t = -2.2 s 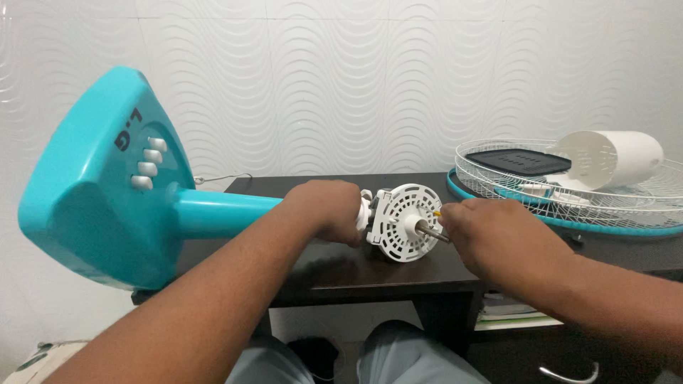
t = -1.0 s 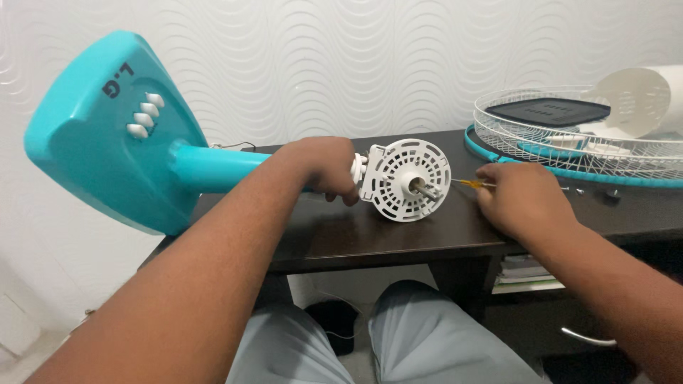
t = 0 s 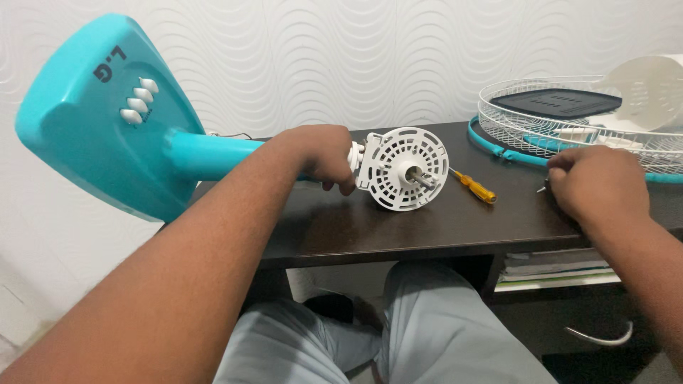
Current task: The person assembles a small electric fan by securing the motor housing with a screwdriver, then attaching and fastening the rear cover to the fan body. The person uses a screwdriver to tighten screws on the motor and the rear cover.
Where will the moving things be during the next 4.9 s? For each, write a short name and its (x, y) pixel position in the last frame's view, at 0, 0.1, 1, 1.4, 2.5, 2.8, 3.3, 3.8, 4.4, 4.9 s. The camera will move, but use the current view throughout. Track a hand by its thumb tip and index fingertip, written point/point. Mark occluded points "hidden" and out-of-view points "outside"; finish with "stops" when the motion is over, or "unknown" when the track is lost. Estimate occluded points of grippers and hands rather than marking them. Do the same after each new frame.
turquoise table fan body with white motor: (200, 157) (200, 156) (203, 158) (200, 158) (214, 168) (215, 165) (211, 165) stops
small silver screw: hidden hidden hidden hidden hidden hidden hidden (402, 147) (392, 161) (392, 163)
left hand: (343, 192)/(337, 187) (341, 193)/(335, 187) (345, 193)/(341, 187) (343, 192)/(339, 188) (365, 198)/(359, 180) (407, 150)/(362, 163) (402, 144)/(362, 165) (405, 137)/(366, 168) (405, 139)/(363, 176) (402, 125)/(380, 157)
right hand: (559, 176)/(560, 170) (558, 179)/(559, 173) (561, 166)/(572, 162) (552, 170)/(565, 165) (552, 173)/(560, 166) (555, 166)/(567, 159) (548, 152)/(553, 142) (404, 155)/(413, 144) (398, 166)/(403, 153) (394, 168)/(404, 158)

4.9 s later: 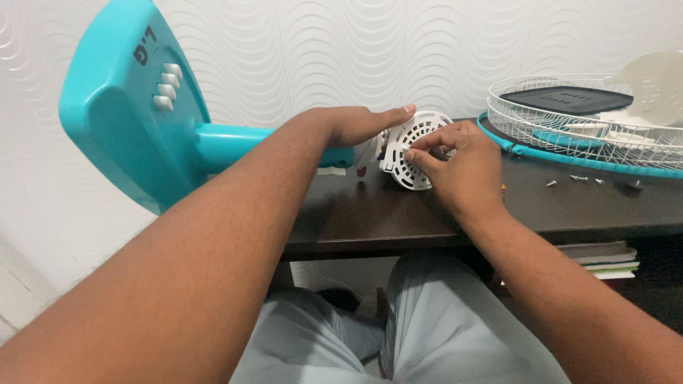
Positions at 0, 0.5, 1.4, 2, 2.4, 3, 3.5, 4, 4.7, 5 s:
left hand: (416, 112)/(392, 146) (411, 111)/(390, 159) (416, 113)/(388, 151) (391, 137)/(370, 146) (397, 137)/(366, 152) (399, 127)/(371, 133) stops

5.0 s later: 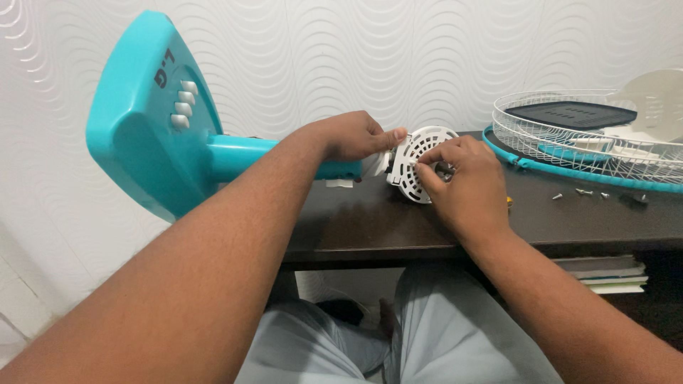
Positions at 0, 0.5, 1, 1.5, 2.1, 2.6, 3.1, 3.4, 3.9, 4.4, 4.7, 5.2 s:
yellow-handled screwdriver: (508, 199) (508, 199) (508, 199) (508, 199) (508, 199) (508, 199) (508, 199) (508, 199) (508, 199) (479, 179) (496, 155) (500, 162)
left hand: (408, 138)/(380, 146) (408, 137)/(378, 148) (406, 137)/(378, 146) (409, 135)/(367, 132) (381, 383)/(375, 381) (397, 382)/outside (398, 368)/(401, 368) (407, 326)/(386, 333) (416, 109)/(377, 118) (424, 147)/(371, 173) stops
right hand: (418, 169)/(425, 164) (422, 169)/(426, 164) (423, 168)/(426, 162) (421, 169)/(427, 162) (420, 169)/(429, 164) (420, 168)/(429, 163) (422, 169)/(431, 163) (430, 160)/(437, 156) (488, 169)/(501, 144) (482, 187)/(489, 179) (491, 168)/(503, 162) (486, 168)/(495, 156)

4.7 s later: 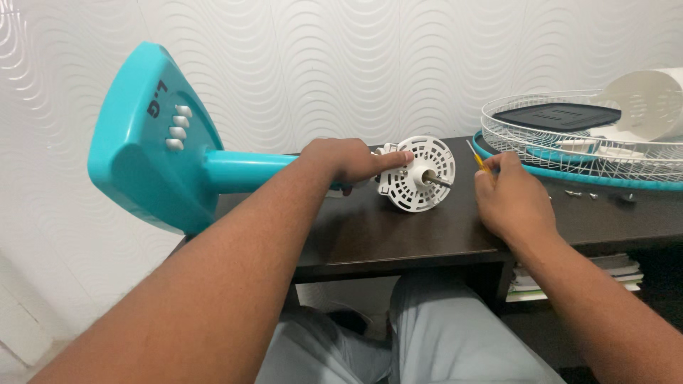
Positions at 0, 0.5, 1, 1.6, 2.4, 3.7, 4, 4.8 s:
yellow-handled screwdriver: (481, 163) (484, 171) (475, 183) (467, 153) (446, 170) stops
right hand: (480, 175)/(491, 168) (473, 176)/(482, 164) (459, 179)/(462, 169) (454, 153)/(464, 146) (434, 163)/(446, 166) (453, 149)/(452, 157) (461, 162)/(456, 154) (442, 162)/(453, 162)

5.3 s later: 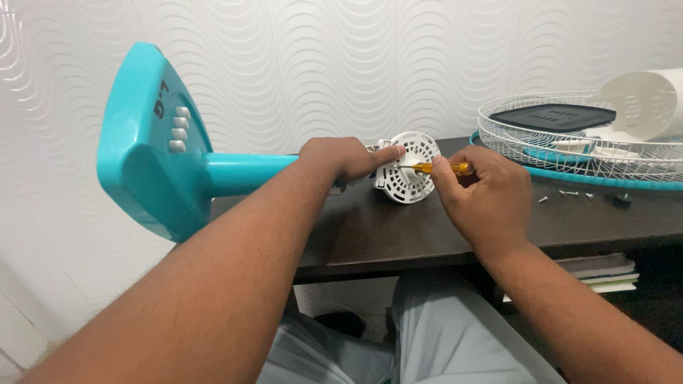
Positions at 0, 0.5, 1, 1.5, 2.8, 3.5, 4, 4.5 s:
right hand: (436, 160)/(448, 166) (437, 163)/(449, 158) (446, 164)/(461, 148) (439, 157)/(455, 160) (433, 157)/(453, 178) (441, 162)/(447, 161) (436, 154)/(450, 174) (436, 161)/(455, 173)

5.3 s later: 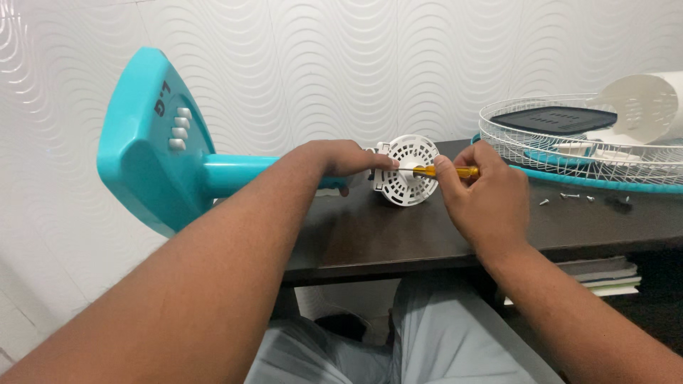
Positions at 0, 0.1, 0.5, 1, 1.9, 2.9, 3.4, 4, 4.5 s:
yellow-handled screwdriver: (435, 172) (438, 174) (441, 170) (431, 177) (435, 176) (433, 177) (430, 171) (432, 179) (415, 171)
left hand: (397, 169)/(361, 173) (393, 169)/(362, 172) (392, 166)/(361, 178) (394, 155)/(362, 173) (396, 160)/(362, 182) stops
right hand: (440, 159)/(459, 171) (446, 155)/(458, 164) (436, 164)/(444, 161) (420, 175)/(428, 167) (426, 171)/(436, 169) (424, 169)/(434, 173) (443, 161)/(438, 158) (429, 187)/(439, 174) (418, 160)/(432, 166)

